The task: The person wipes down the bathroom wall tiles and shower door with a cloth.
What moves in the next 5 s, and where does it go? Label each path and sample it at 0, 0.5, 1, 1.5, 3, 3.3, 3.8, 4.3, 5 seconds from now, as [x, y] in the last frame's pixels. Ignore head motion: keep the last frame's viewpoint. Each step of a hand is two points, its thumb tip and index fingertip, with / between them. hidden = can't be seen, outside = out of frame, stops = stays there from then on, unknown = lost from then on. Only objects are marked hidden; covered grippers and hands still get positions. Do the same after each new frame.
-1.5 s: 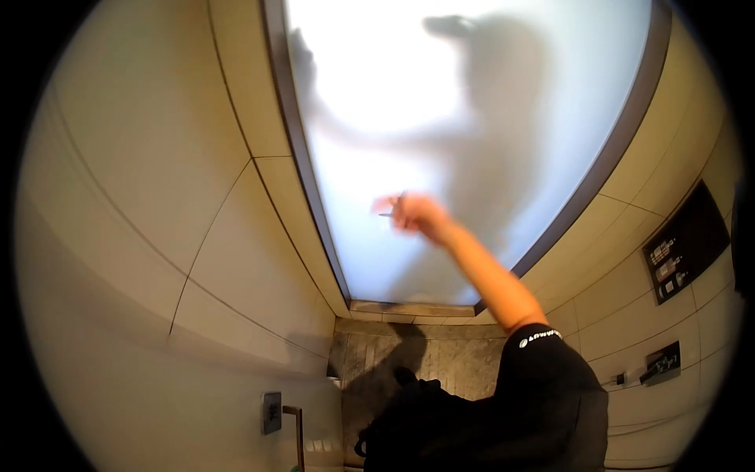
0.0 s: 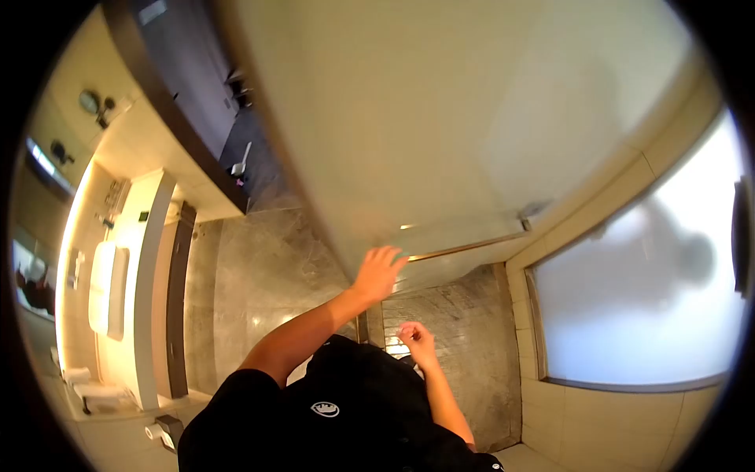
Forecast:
green cleaning cloth: hidden [236, 293] [207, 269] [225, 192] [247, 139] [252, 144] [248, 134] [251, 132] [273, 132]
left hand: [390, 276]/[403, 259] [234, 298]/[227, 279] [203, 269]/[205, 268] [161, 160]/[148, 158] [241, 142]/[253, 131] [251, 132]/[258, 132] [239, 128]/[249, 124] [240, 127]/[250, 124] [274, 125]/[284, 127]
right hand: [399, 335]/[401, 328] [240, 298]/[243, 287] [205, 263]/[210, 261] [226, 183]/[225, 187] [241, 139]/[257, 142] [249, 145]/[260, 151] [252, 141]/[258, 143] [251, 141]/[259, 139] [258, 135]/[266, 142]

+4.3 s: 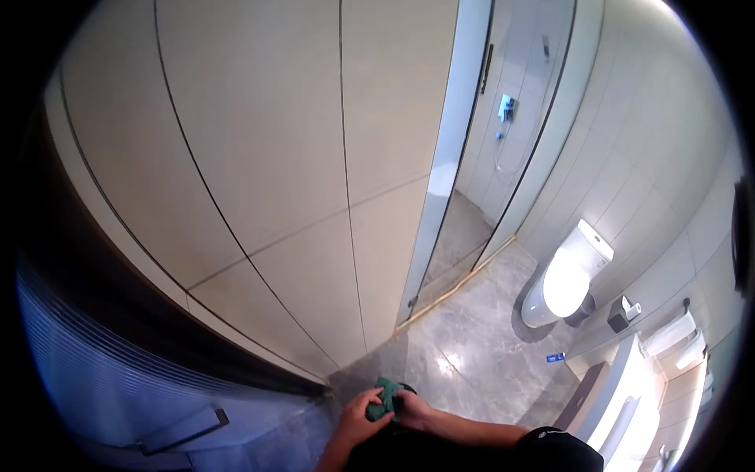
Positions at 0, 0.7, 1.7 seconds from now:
green cleaning cloth: [383, 399] [346, 403] [361, 406]
left hand: [391, 413]/[381, 394] [336, 406]/[328, 396] [339, 409]/[332, 405]
right hand: [391, 395]/[378, 396] [372, 401]/[370, 393] [374, 404]/[367, 399]

